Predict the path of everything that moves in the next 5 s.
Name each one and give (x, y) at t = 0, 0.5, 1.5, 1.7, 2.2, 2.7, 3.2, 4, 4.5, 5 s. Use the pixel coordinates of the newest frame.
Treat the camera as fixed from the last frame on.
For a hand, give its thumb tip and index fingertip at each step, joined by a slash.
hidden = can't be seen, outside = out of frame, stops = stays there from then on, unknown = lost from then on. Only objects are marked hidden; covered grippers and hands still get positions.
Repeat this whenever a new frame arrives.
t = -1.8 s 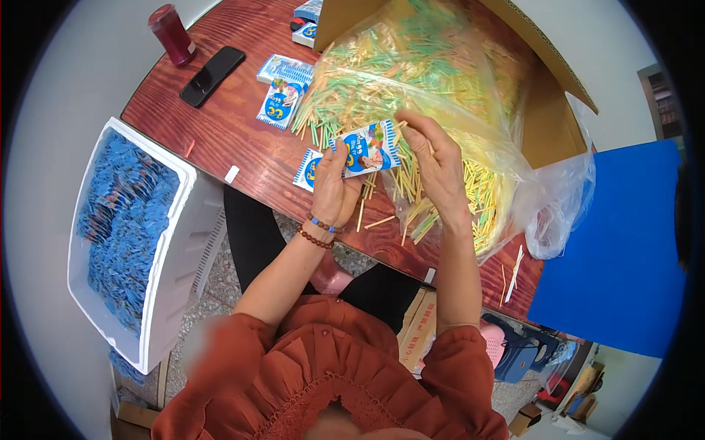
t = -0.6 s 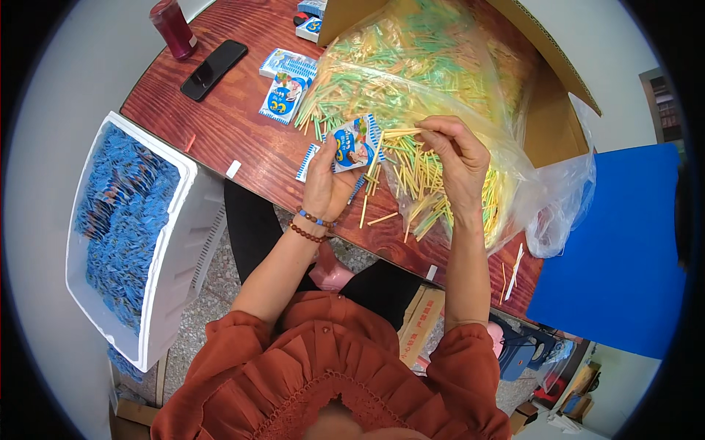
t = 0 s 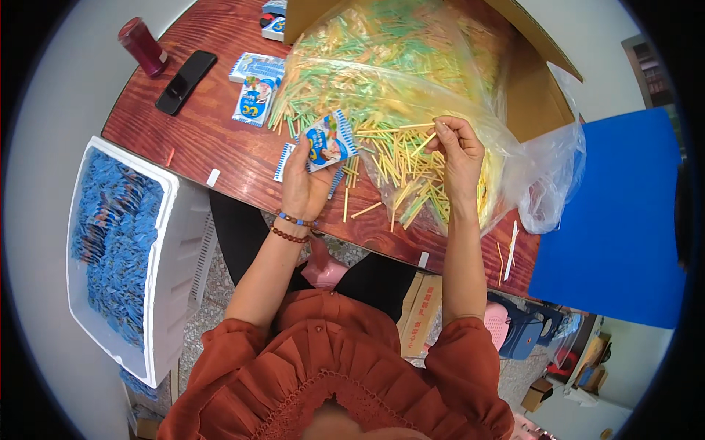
blue and white candy packet: (328, 140) (342, 148) (368, 166) (368, 166) (361, 160) (357, 153) (379, 171) (365, 176) (347, 163) (354, 170)
few yellow candy sticks: (424, 134) (454, 160) (523, 247) (515, 251) (507, 258) (512, 246) (458, 184) (400, 170) hidden hidden
left hand: (302, 136)/(320, 128) (319, 139)/(335, 134) (353, 157)/(367, 152) (354, 157)/(368, 152) (354, 152)/(366, 148) (355, 148)/(366, 144) (362, 156)/(377, 157) (343, 161)/(362, 165) (321, 152)/(341, 155) (328, 156)/(352, 156)
right hand: (441, 125)/(435, 121) (464, 145)/(461, 141) (536, 248)/(535, 242) (525, 251)/(524, 246) (518, 258)/(519, 252) (520, 254)/(520, 251) (474, 198)/(479, 194) (414, 171)/(415, 170) (400, 207)/(407, 209) (401, 221)/(407, 220)

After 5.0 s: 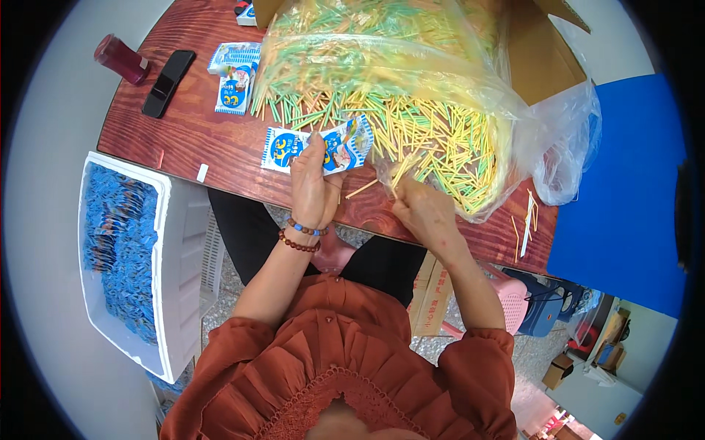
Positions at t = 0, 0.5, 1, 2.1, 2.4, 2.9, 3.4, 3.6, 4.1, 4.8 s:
blue and white candy packet: (344, 147) (344, 151) (337, 150) (315, 121) (285, 124) (236, 91) stops
blue and white candy packet: (287, 151) (287, 151) (287, 151) (287, 151) (287, 151) (287, 151) (294, 155) (297, 154) (302, 139) (322, 144)
single yellow candy stick: (394, 192) (386, 145) (362, 139) hidden hidden hidden hidden hidden hidden hidden
left hand: (314, 136)/(340, 133) (316, 140)/(339, 136) (306, 141)/(328, 136) (294, 133)/(307, 122) (288, 132)/(289, 124) (226, 111)/(214, 100) (235, 113)/(216, 97) (232, 112)/(215, 98) (285, 128)/(278, 117) (309, 134)/(309, 133)
right hand: (404, 199)/(410, 197) (415, 144)/(417, 143) (382, 135)/(387, 133) (337, 118)/(332, 119) (300, 120)/(298, 121) (247, 88)/(253, 92) (314, 145)/(326, 128) (316, 138)/(326, 132) (319, 118)/(319, 115) (337, 134)/(335, 133)

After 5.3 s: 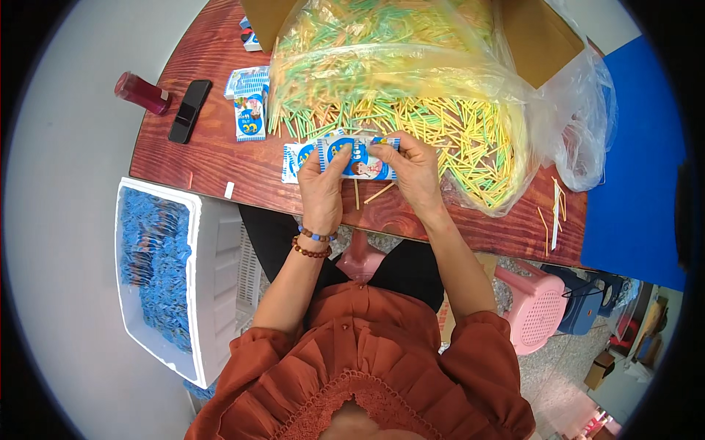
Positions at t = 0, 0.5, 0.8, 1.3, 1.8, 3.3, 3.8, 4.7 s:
blue and white candy packet: (358, 157) (357, 159) (367, 165) (369, 173) (362, 173) (376, 172) (385, 164) (406, 152)
bunch of yellow candy sticks: hidden hidden hidden hidden hidden (486, 128) (497, 137) (510, 134)
left hand: (343, 147)/(346, 140) (335, 148)/(348, 151) (346, 149)/(358, 155) (345, 161)/(354, 160) (337, 163)/(345, 160) (354, 163)/(363, 161) (366, 155)/(377, 160) (383, 141)/(395, 147)
right hand: (376, 147)/(372, 146) (420, 140)/(411, 135) (393, 176)/(391, 162) (487, 109)/(486, 104) (485, 97)/(473, 84) (479, 117)/(475, 110) (494, 124)/(493, 118) (512, 126)/(518, 118)

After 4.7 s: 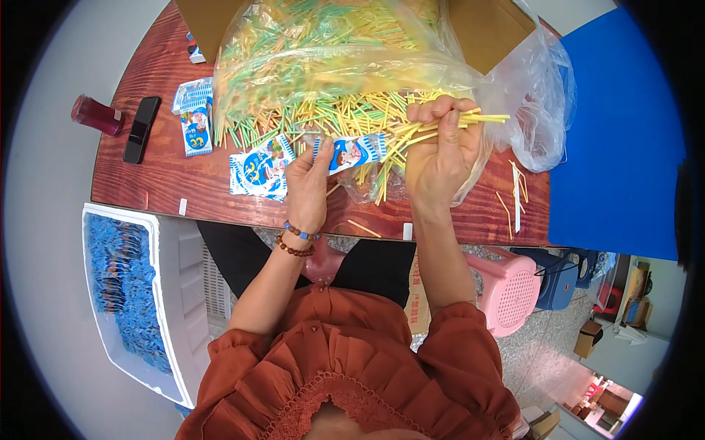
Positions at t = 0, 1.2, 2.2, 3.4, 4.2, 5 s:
blue and white candy packet: (350, 152) (336, 153) (334, 155) (336, 147) (344, 124) (360, 121)
bunch of yellow candy sticks: (452, 122) (425, 133) (400, 136) (376, 121) (391, 95) (390, 98)
left hand: (324, 144)/(338, 148) (312, 146)/(326, 150) (316, 147)/(330, 151) (319, 141)/(335, 144) (324, 119)/(340, 124) (339, 117)/(351, 115)
right hand: (453, 114)/(459, 105) (417, 124)/(422, 112) (400, 127)/(402, 115) (370, 116)/(362, 112) (389, 89)/(370, 82) (391, 94)/(373, 94)

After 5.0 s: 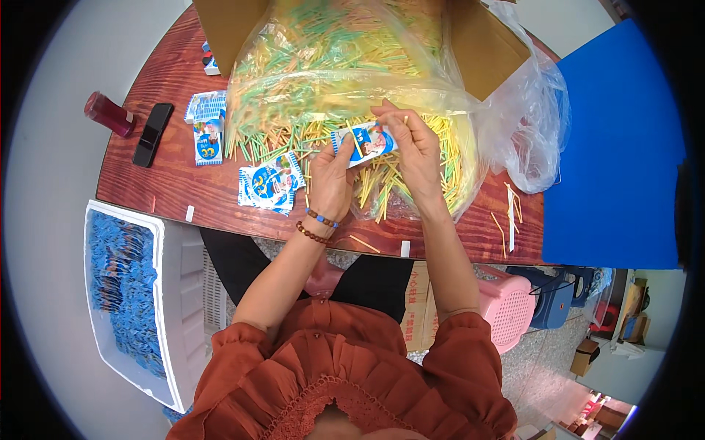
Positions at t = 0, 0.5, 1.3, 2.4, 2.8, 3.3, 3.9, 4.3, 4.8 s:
blue and white candy packet: (366, 142) (364, 141) (337, 155) (334, 168) (342, 172) (327, 166) (315, 155) (303, 139) (276, 147)
few yellow candy sticks: hidden hidden hidden (426, 154) (382, 145) (334, 145) hidden hidden hidden
left hand: (346, 137)/(357, 135) (343, 139)/(353, 132) (331, 165)/(336, 143) (311, 166)/(326, 155) (316, 166)/(336, 164) (302, 157)/(325, 154) (291, 153)/(315, 147) (264, 143)/(287, 125) (271, 153)/(277, 138)
right hand: (396, 118)/(379, 116) (402, 139)/(394, 140) (407, 187)/(413, 178) (420, 173)/(422, 174) (372, 155)/(372, 147) (344, 144)/(336, 142) (339, 136)/(328, 127) (325, 130)/(320, 126) (278, 129)/(277, 132)

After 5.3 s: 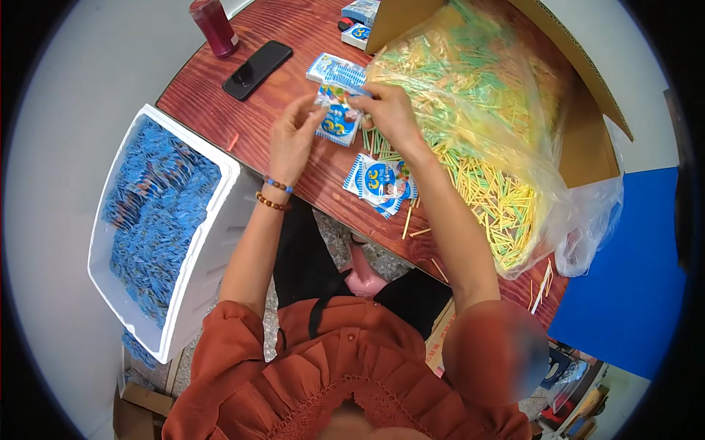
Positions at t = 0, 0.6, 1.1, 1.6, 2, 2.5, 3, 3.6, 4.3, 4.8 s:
blue and white candy packet: (384, 180) (385, 177) (401, 182) (428, 203) (431, 201) (443, 212) (434, 213) (433, 214) (439, 213) (461, 210)
bunch of yellow candy sticks: hidden hidden hidden hidden hidden hidden hidden hidden (516, 197) (518, 213)
left hand: (323, 116)/(320, 103) (326, 132)/(313, 108) (393, 173)/(381, 143) (412, 187)/(415, 183) (410, 180)/(415, 183) (421, 188)/(427, 200) (413, 190)/(419, 199) (411, 191)/(419, 195) (418, 188)/(425, 197) (440, 187)/(445, 199)
right hand: (353, 104)/(352, 102) (397, 174)/(408, 161) (410, 177)/(414, 159) (433, 203)/(432, 199) (464, 220)/(465, 209) (440, 234)/(442, 215) (515, 211)/(518, 196) (506, 203)/(508, 184) (514, 190)/(506, 184) (524, 208)/(523, 199)

